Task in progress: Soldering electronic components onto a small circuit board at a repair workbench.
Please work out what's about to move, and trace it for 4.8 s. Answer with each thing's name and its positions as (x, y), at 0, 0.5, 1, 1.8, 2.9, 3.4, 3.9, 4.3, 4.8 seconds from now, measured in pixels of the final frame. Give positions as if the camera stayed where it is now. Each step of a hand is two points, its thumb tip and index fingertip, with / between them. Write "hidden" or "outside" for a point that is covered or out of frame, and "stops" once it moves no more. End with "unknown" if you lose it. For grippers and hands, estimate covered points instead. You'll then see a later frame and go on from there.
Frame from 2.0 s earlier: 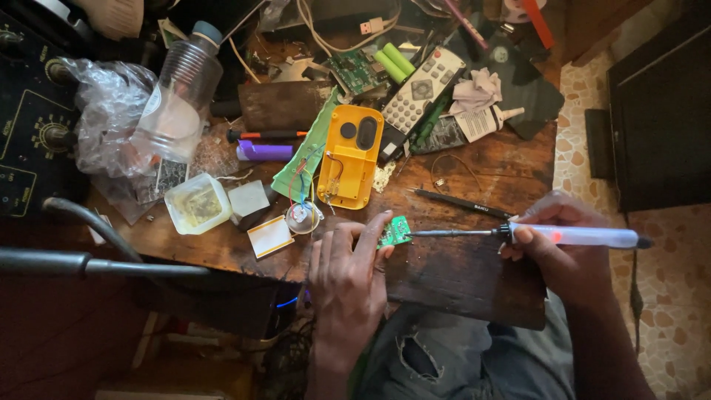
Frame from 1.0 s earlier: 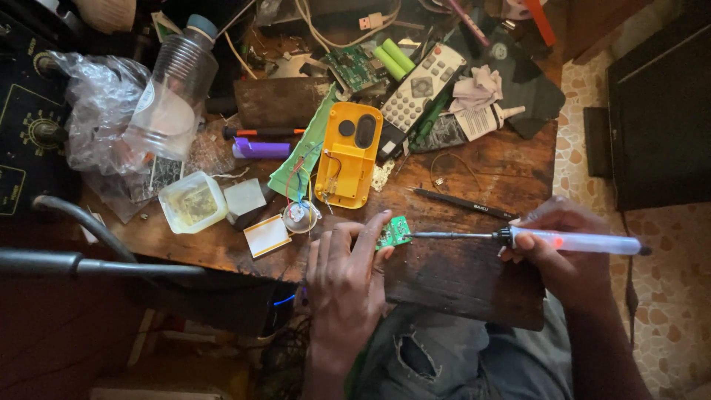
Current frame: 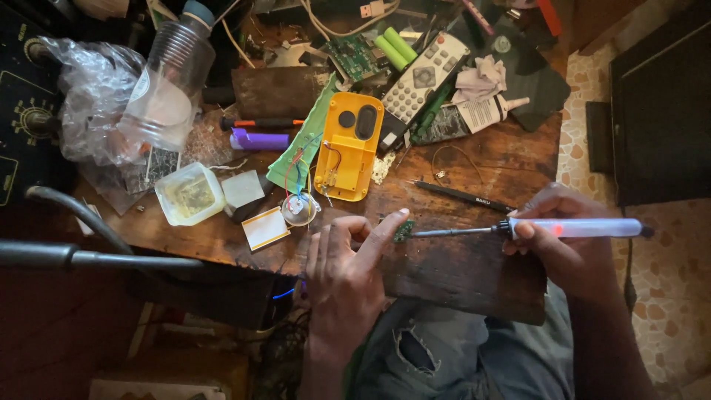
soldering iron with translucent handle: (531, 228) (529, 226) (532, 222) (531, 222) (555, 232) (559, 229) (520, 218) (522, 236) (514, 226)
small green circuit board: (403, 230) (404, 230) (405, 232) (403, 229) hidden hidden hidden (399, 232) (388, 229)
right hand: (516, 224)/(521, 224) (511, 225)/(517, 223) (518, 220)/(527, 219) (517, 223)/(524, 218) (550, 232)/(550, 233) (555, 230)/(555, 229) (516, 222)/(525, 220) (512, 234)/(520, 230) (501, 227)/(509, 225)

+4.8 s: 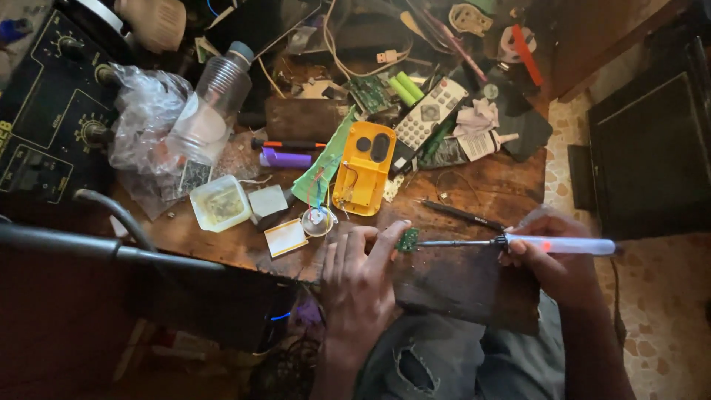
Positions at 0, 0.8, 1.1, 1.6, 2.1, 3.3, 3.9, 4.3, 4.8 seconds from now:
left hand: (389, 255)/(405, 223) (393, 256)/(409, 223) (390, 256)/(409, 223) (386, 256)/(412, 227) (406, 253)/(403, 222) (390, 258)/(411, 223) stops

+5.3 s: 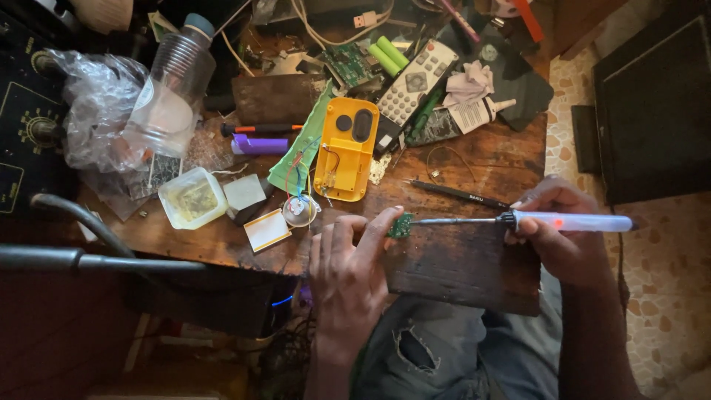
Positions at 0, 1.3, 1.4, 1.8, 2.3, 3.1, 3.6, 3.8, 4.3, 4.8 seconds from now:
left hand: (379, 244)/(396, 208) (381, 241)/(399, 209) (379, 241)/(399, 208) (379, 245)/(399, 206) (383, 239)/(402, 205) (398, 240)/(393, 207) (397, 238)/(392, 205) (397, 239)/(392, 206) (391, 234)/(398, 205) (387, 236)/(399, 207)

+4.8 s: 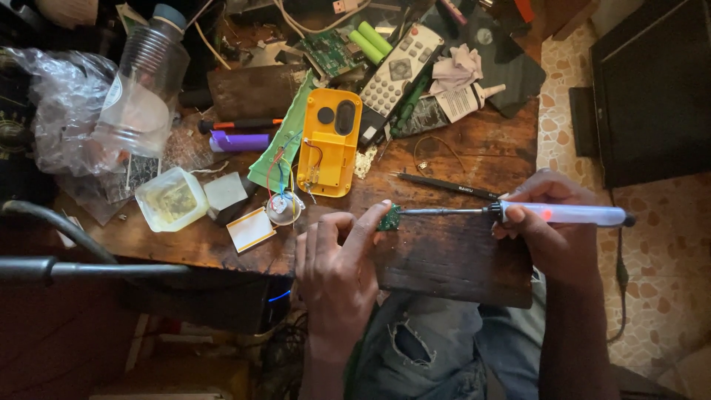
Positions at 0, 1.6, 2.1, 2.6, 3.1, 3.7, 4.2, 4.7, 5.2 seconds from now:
soldering iron with translucent handle: (517, 211) (603, 203) (677, 225) (524, 216) stops
right hand: (507, 208)/(510, 205) (595, 180)/(610, 197) (707, 237)/(697, 216) (512, 211)/(517, 211) (511, 211)/(515, 210) (519, 213)/(521, 214) (519, 212)/(519, 215) (527, 212)/(525, 212) (518, 209)/(525, 213)

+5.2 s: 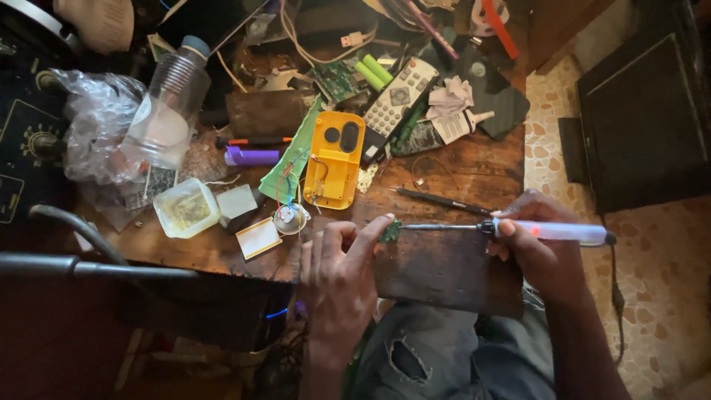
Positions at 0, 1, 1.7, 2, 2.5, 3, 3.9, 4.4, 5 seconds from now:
soldering iron with translucent handle: (508, 228) (508, 228) (502, 232) (499, 237) (498, 239) (501, 237) (506, 238) stops
right hand: (499, 222)/(506, 226) (499, 224)/(503, 224) (492, 233)/(498, 227) (490, 240)/(496, 229) (488, 243)/(494, 226) (491, 241)/(498, 227) (496, 239)/(500, 229) (495, 242)/(499, 230) (500, 239)/(504, 229)

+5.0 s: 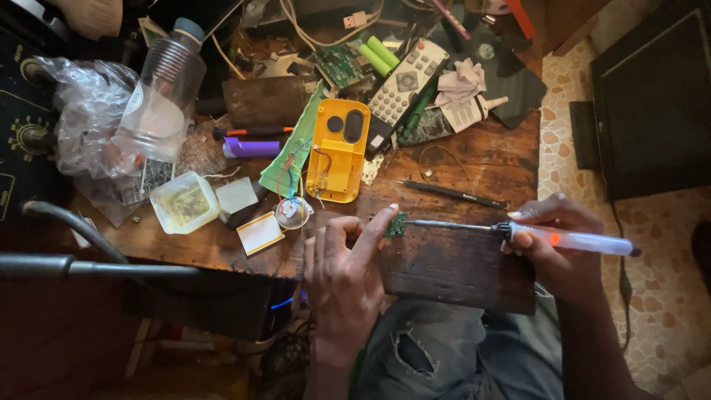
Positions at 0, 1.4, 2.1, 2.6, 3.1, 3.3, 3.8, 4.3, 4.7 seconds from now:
soldering iron with translucent handle: (523, 232) (519, 230) (513, 230) (599, 223) (593, 205) (613, 206) (582, 265) (530, 239) (526, 240)
right hand: (514, 234)/(517, 223) (510, 235)/(515, 220) (504, 236)/(507, 218) (605, 228)/(610, 219) (584, 196)/(590, 211) (603, 202)/(607, 211) (585, 265)/(585, 251) (523, 232)/(529, 233) (516, 235)/(523, 234)

